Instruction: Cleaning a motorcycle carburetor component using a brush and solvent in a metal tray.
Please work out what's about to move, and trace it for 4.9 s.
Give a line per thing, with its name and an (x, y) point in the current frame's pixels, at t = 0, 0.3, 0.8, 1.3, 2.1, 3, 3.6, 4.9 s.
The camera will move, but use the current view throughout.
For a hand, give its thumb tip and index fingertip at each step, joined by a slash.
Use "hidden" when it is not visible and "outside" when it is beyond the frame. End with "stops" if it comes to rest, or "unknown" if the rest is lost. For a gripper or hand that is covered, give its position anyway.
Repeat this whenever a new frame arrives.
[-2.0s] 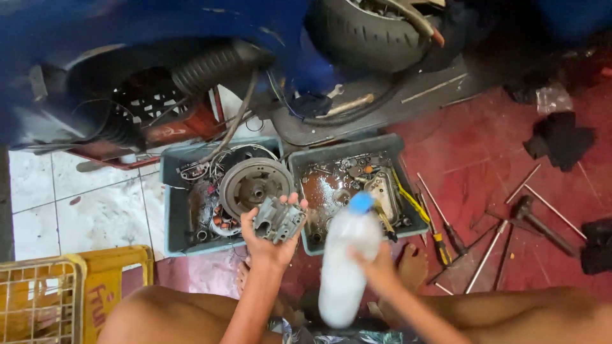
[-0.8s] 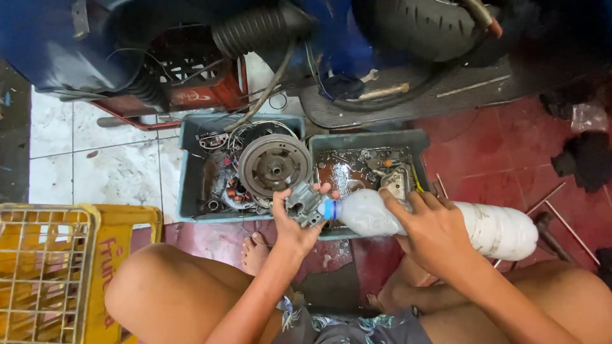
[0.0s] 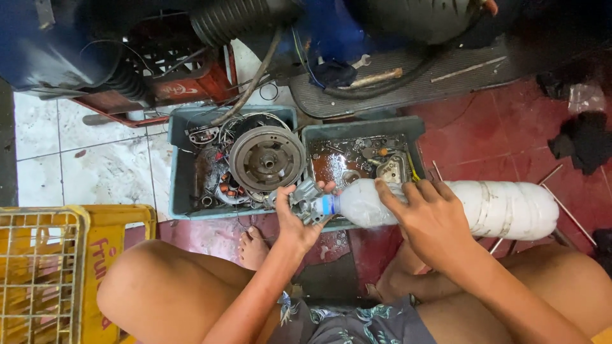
grey metal carburetor body: (306, 202) (308, 204) (313, 210) (321, 217) (327, 236) (312, 196) (315, 192) (316, 170)
plastic bottle with blue cap: (442, 207) (444, 204) (445, 200) (469, 210) (477, 217) (403, 213) (385, 216) (452, 202)
left hand: (294, 185)/(320, 182) (302, 186)/(327, 186) (302, 185)/(325, 192) (319, 189)/(334, 198) (332, 222)/(353, 230) (305, 173)/(323, 176) (303, 165)/(317, 166) (300, 164)/(318, 155)
right hand: (403, 211)/(382, 188) (404, 207)/(383, 189) (411, 214)/(389, 179) (436, 217)/(391, 186) (432, 224)/(399, 191) (400, 230)/(407, 188) (383, 233)/(382, 195) (415, 207)/(408, 177)

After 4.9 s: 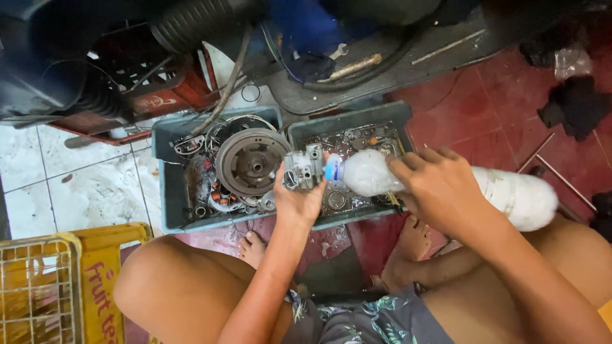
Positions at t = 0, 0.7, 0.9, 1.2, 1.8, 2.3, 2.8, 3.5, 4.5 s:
grey metal carburetor body: (303, 168) (292, 166) (288, 165) (292, 165) (299, 165) (302, 168) (303, 166) (302, 170) (302, 175)
plastic bottle with blue cap: (442, 186) (371, 218) (371, 216) (369, 241) (367, 240) (386, 263) (397, 265) (408, 262) (408, 271)
left hand: (286, 164)/(304, 153) (271, 162)/(291, 149) (269, 160)/(288, 148) (271, 164)/(289, 150) (282, 161)/(297, 155) (288, 162)/(307, 156) (289, 160)/(310, 152) (284, 163)/(309, 154) (282, 167)/(303, 166)
right hand: (406, 195)/(395, 166) (358, 224)/(356, 187) (362, 215)/(373, 187) (361, 246)/(359, 208) (362, 239)/(357, 207) (350, 241)/(346, 225) (350, 231)/(353, 232) (362, 231)/(364, 229) (367, 234)/(373, 213)

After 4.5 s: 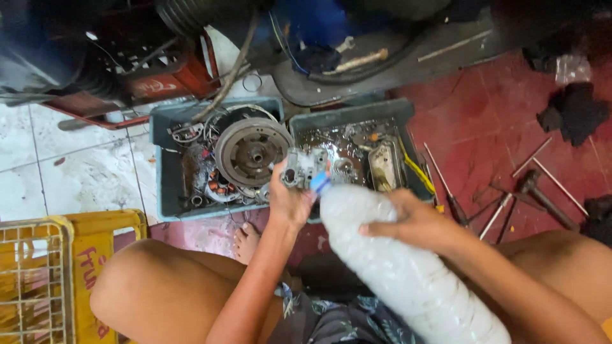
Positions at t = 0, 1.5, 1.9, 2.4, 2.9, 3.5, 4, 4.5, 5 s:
grey metal carburetor body: (304, 168) (307, 196) (305, 188) (306, 186) (303, 173) (302, 152) (304, 145) (309, 143) (303, 144)
plastic bottle with blue cap: (406, 268) (447, 108) stops
paintbrush with black-tipped handle: (383, 182) (383, 182) (383, 182) (416, 161) (348, 206) (345, 185) (357, 191) (376, 197) (354, 211)
left hand: (284, 159)/(306, 159) (299, 169)/(329, 178) (291, 160)/(318, 168) (287, 160)/(315, 163) (282, 156)/(300, 158) (276, 136)/(281, 142) (275, 135)/(306, 123) (276, 127)/(309, 122) (271, 130)/(297, 132)
right hand: (368, 229)/(374, 209) (426, 134)/(465, 139) (397, 183)/(423, 165) (421, 168)/(426, 160) (361, 219)/(348, 206) (355, 218)/(348, 181) (369, 227)/(367, 216) (369, 209)/(368, 201) (351, 226)/(354, 219)

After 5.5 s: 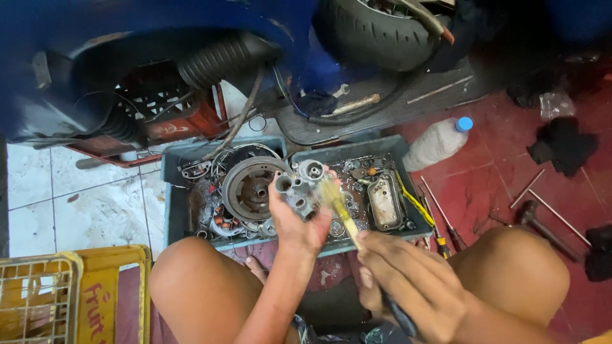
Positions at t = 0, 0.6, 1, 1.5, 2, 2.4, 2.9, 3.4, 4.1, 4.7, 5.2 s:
grey metal carburetor body: (301, 187) (312, 179) (313, 175) (306, 181) (309, 190) (336, 205) (338, 214) (338, 228) (343, 238) (342, 234) (339, 232)
paintbrush with black-tipped handle: (361, 247) (355, 234) (361, 225) (363, 215) (361, 218) (374, 218) (392, 213) (410, 211) (411, 214) (402, 214) (413, 204)
left hand: (277, 175)/(311, 167) (277, 171)/(299, 174) (263, 175)/(312, 162) (260, 180)/(302, 165) (265, 182)/(318, 168) (287, 178)/(332, 188) (303, 178)/(344, 195) (298, 208)/(363, 177) (333, 227)/(364, 189) (335, 226)/(357, 189) (322, 215)/(356, 187)
right hand: (364, 272)/(361, 258) (368, 262)/(357, 239) (365, 246)/(365, 235) (373, 236)/(366, 229) (371, 240)/(363, 229) (381, 229)/(378, 225) (400, 213)/(397, 215) (413, 201)/(401, 206) (423, 186)/(403, 202) (405, 189)/(392, 205) (418, 178)/(409, 198)

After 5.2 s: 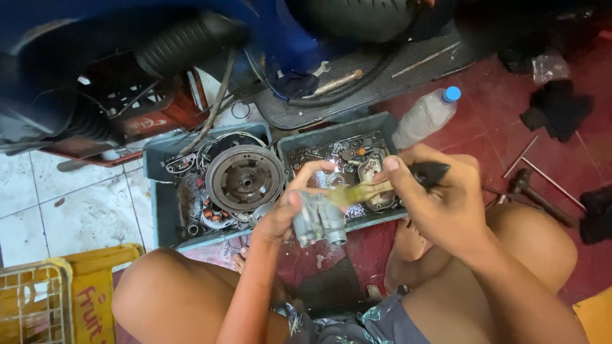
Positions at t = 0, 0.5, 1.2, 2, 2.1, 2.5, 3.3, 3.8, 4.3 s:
grey metal carburetor body: (318, 219) (306, 202) (295, 190) (287, 193) (289, 194) (293, 195) (285, 181) (280, 173) (280, 181)
paintbrush with black-tipped handle: (387, 185) (399, 179) (378, 177) (383, 184) (385, 186) (393, 182) (378, 194) (346, 218) (339, 232)
left hand: (296, 204)/(335, 171) (280, 163)/(327, 182) (278, 165)/(323, 167) (266, 159)/(303, 162) (268, 163)/(303, 169) (276, 160)/(305, 170) (274, 166)/(287, 159) (253, 164)/(282, 154) (258, 169)/(274, 169)
right hand: (391, 158)/(385, 179) (405, 151)/(390, 168) (391, 162)/(376, 167) (360, 189)/(354, 176) (367, 189)/(361, 185) (379, 178)/(369, 175) (361, 191)/(352, 190) (339, 228)/(326, 211) (388, 252)/(324, 225)

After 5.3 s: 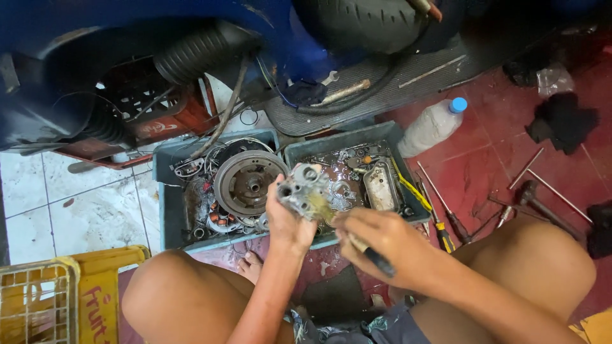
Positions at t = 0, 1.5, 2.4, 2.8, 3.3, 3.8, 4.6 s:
grey metal carburetor body: (303, 190) (308, 179) (311, 183) (315, 189) (316, 191) (317, 182) (307, 192)
paintbrush with black-tipped handle: (350, 235) (362, 226) (361, 234) (380, 201) (380, 209) (362, 230) (381, 204)
left hand: (277, 176)/(310, 168) (282, 174)/(300, 155) (279, 174)/(303, 159) (295, 177)/(315, 163) (299, 178)/(319, 165) (291, 173)/(302, 159) (283, 181)/(305, 165)
right hand: (340, 241)/(339, 245) (360, 242)/(349, 226) (352, 241)/(337, 232) (369, 207)/(362, 195) (370, 213)/(364, 206) (357, 236)/(344, 222) (363, 210)/(360, 209)

